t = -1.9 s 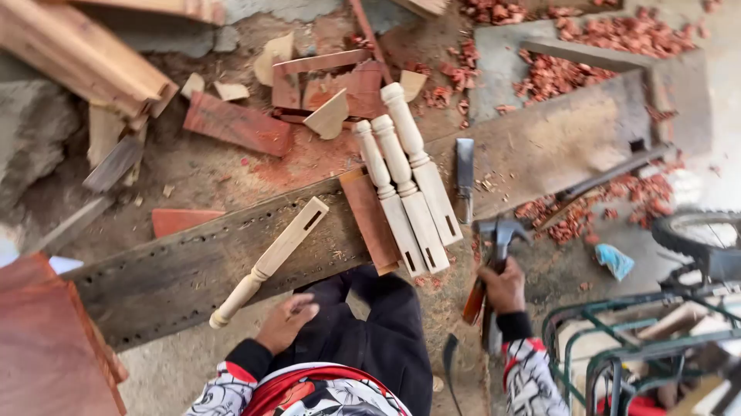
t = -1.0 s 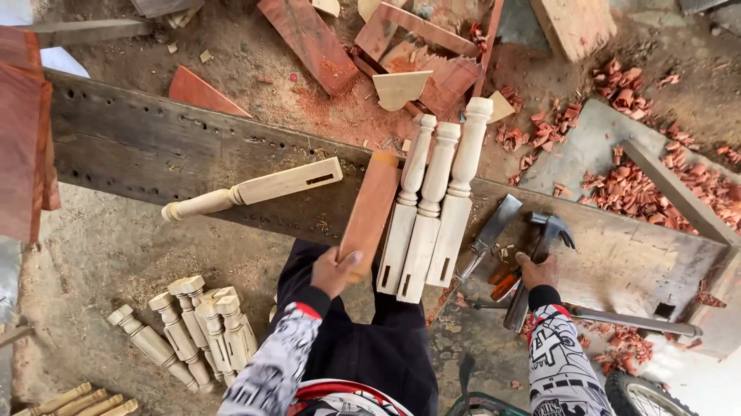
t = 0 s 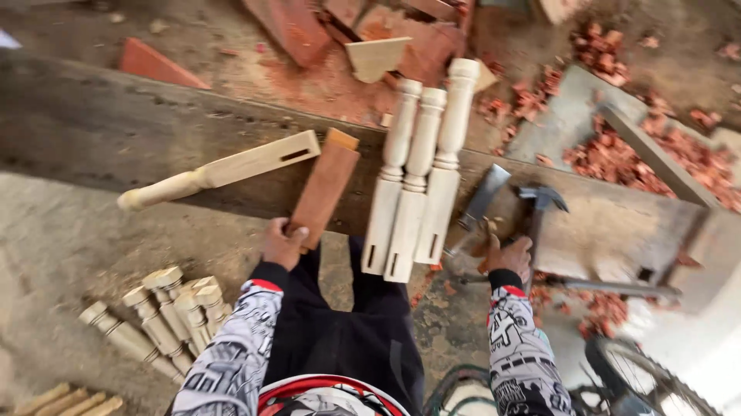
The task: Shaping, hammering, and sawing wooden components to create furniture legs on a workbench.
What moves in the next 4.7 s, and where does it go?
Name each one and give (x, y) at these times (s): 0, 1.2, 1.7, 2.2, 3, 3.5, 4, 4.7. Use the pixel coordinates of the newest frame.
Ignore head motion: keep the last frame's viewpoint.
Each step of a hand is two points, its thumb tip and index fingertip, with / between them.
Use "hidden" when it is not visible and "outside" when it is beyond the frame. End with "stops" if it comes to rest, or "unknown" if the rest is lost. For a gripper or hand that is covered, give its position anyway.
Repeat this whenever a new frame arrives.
pale turned wooden leg with mortise: (222, 171) (145, 231) (137, 221) (73, 191) (51, 158) (55, 175) (43, 193) (62, 196)
reddish wooden rail with tenons: (323, 191) (286, 201) stops
narrow chisel with orange handle: hidden (458, 348) (395, 311) (378, 251) (78, 237) (115, 237) (165, 223) (188, 224)
left hand: (305, 230)/(288, 221) (97, 177)/(160, 198) (145, 216)/(119, 195) (42, 200)/outside (48, 180)/outside (56, 184)/outside (75, 193)/(25, 142) (97, 196)/(44, 141)
right hand: (494, 236)/(515, 243) (431, 342)/(436, 339) (376, 310)/(388, 307) (363, 248)/(370, 234) (6, 252)/(28, 211) (40, 202)/(67, 182) (114, 195)/(122, 179) (130, 190)/(136, 175)

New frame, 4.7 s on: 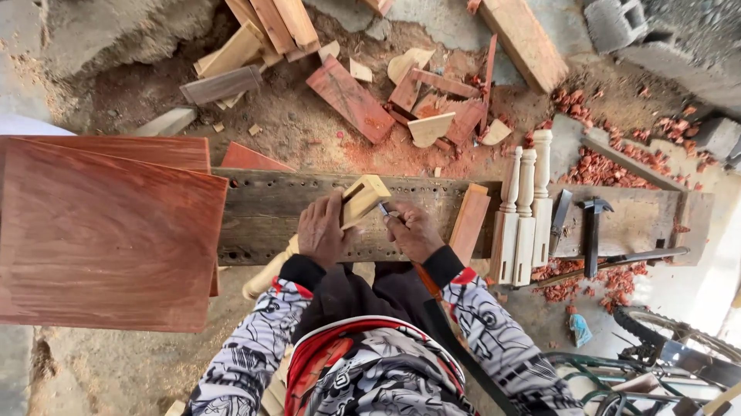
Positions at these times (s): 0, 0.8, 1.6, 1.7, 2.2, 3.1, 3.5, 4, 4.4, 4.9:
pale turned wooden leg with mortise: (317, 235) (289, 234) (299, 234) stops
reddish wooden rail with tenons: (467, 226) (467, 226) (466, 232) (459, 229) (435, 251) (372, 278) (373, 265) (380, 260) (369, 269) (366, 267)
narrow chisel with orange handle: (409, 246) (540, 320) (557, 321) (555, 326) (536, 292) (488, 265) (478, 277) (469, 264) (463, 253) (462, 243)
left hand: (359, 228)/(338, 187) (329, 230)/(319, 198) (463, 243)/(473, 233) (453, 247)/(476, 223) (425, 286)/(407, 250) (384, 272)/(357, 271) (376, 254)/(354, 257) (379, 250)/(369, 252) (370, 262)/(356, 253) (365, 266)/(355, 256)
right hand: (386, 220)/(379, 210) (537, 294)/(531, 286) (558, 305)/(551, 294) (557, 308)/(549, 298) (535, 276)/(527, 267) (477, 251)/(467, 243) (463, 261)/(454, 256) (455, 247)/(446, 242) (450, 235)/(442, 229) (451, 226)/(444, 222)

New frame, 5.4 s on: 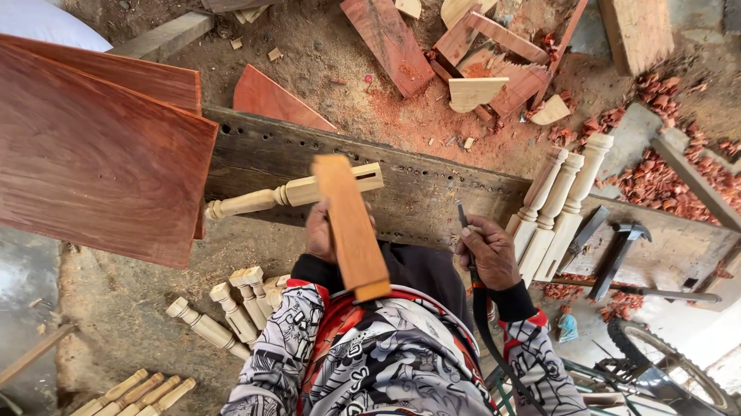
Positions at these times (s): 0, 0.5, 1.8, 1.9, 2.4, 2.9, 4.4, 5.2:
reddish wooden rail with tenons: (351, 226) (315, 220) (321, 236) (337, 234) (370, 240) (374, 245) (337, 265) (322, 282)
narrow chisel with orange handle: (470, 248) (472, 250) (472, 246) (470, 248) (469, 247) (470, 246) (473, 275) (492, 244)
left hand: (326, 199)/(361, 196) (339, 239)/(309, 200) (354, 254)/(321, 220) (372, 248)/(335, 215) (362, 245)/(354, 242) (350, 253)/(368, 234) (379, 275)/(403, 253) (317, 238)/(314, 220)
right hand: (467, 231)/(461, 221) (469, 234)/(463, 223) (466, 230)/(461, 219) (464, 229)/(459, 220) (464, 230)/(459, 219) (464, 228)/(459, 218) (455, 276)/(439, 273) (493, 214)/(501, 216)

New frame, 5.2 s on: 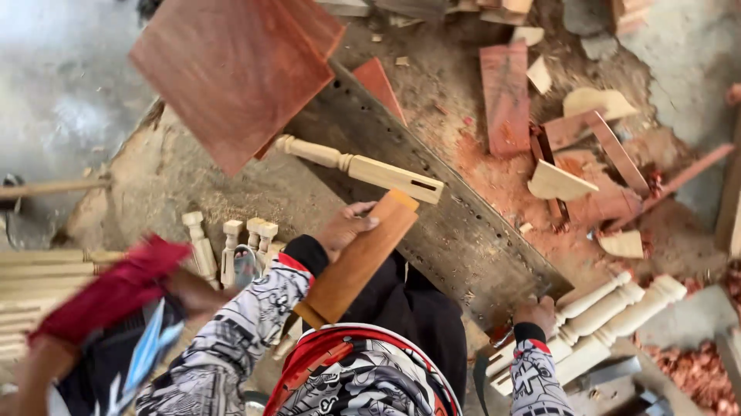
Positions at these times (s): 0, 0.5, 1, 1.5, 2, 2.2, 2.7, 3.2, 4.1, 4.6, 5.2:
pale turned wooden leg with mortise: (360, 168) (360, 168) (360, 168) (360, 168) (360, 168) (360, 168) (360, 168) (360, 168) (347, 183) (353, 186) (361, 175)
reddish wooden rail with tenons: (358, 260) (389, 272) (412, 257) (406, 249) (407, 247) (407, 245) (412, 247) (412, 243) (406, 247) (413, 250) (420, 213)
narrow chisel with orange handle: (515, 324) (521, 310) (507, 302) stops
left hand: (377, 220)/(381, 205) (387, 231)/(387, 217) (412, 218)/(409, 205) (408, 217)/(404, 208) (409, 216)/(403, 209) (411, 214)/(405, 209) (412, 215)/(405, 213) (412, 211)/(403, 209) (418, 214)/(416, 220) (427, 219)/(427, 226) (397, 212)/(413, 195)
right hand: (531, 296)/(537, 303) (525, 294)/(540, 300) (418, 264)/(431, 252) (406, 260)/(422, 248) (412, 253)/(425, 243) (411, 249)/(423, 239) (420, 242)/(432, 238) (420, 233)/(433, 231) (412, 242)/(428, 241) (425, 241)/(436, 236) (541, 315)/(542, 309)

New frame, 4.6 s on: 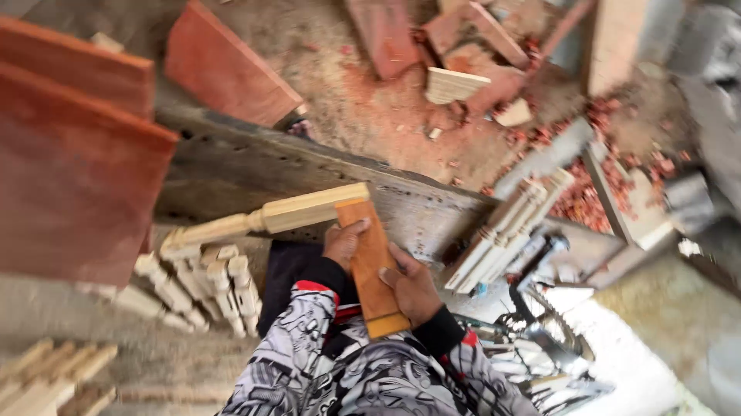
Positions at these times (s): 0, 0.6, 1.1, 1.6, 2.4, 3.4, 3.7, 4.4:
pale turned wooden leg with mortise: (269, 218) (293, 248) (289, 235) (276, 249) (246, 270) (247, 248) (246, 255) (245, 245)
reddish wooden rail with tenons: (370, 267) (379, 286) (355, 285) (350, 279) (360, 263) (366, 241) (363, 248) (364, 239)
black claw hammer: (537, 259) (537, 259) (543, 248) (554, 276) (450, 399) (441, 360) (414, 355) (437, 361)
left hand: (367, 220)/(367, 221) (362, 314)/(361, 265) (350, 304)/(334, 299) (352, 286)/(340, 275) (368, 277)/(359, 261) (362, 250)/(352, 242) (357, 257)/(345, 248) (357, 249)/(356, 233)
right hand: (382, 268)/(387, 244) (496, 260)/(495, 250) (516, 261)/(534, 265) (518, 282)/(519, 282) (427, 389)/(452, 369) (418, 357)/(439, 338) (413, 355)/(440, 343) (416, 357)/(439, 337)

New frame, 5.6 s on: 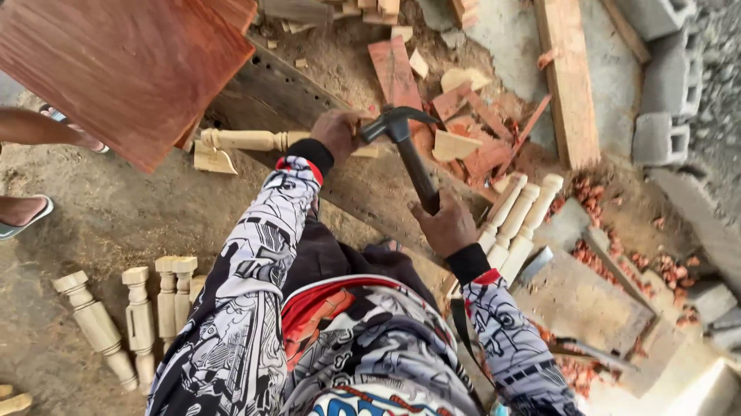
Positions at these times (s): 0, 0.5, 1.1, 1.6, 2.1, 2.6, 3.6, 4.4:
pale turned wooden leg with mortise: (288, 142) (308, 120) (310, 124) (297, 106) (289, 115) (268, 103) (266, 114) (307, 99)
reddish wooden rail with tenons: (368, 127) (386, 176) (391, 183) (388, 124) (376, 123) (368, 128) (364, 136) (282, 22)
black claw hammer: (412, 162) (437, 201) (431, 210) (435, 202) (465, 157) (427, 143) (408, 165) (435, 237)
left hand: (367, 139)/(364, 134) (380, 211)/(384, 188) (385, 222)/(398, 199) (386, 151)/(396, 123) (382, 134)/(379, 113) (384, 143)/(374, 114) (375, 138)/(374, 126) outside
right hand: (412, 200)/(432, 199) (422, 227)/(427, 234) (410, 234)/(414, 242) (422, 225)/(428, 227) (444, 184)/(457, 182) (427, 164)/(431, 185) (412, 185)/(434, 187) (427, 240)/(431, 258)

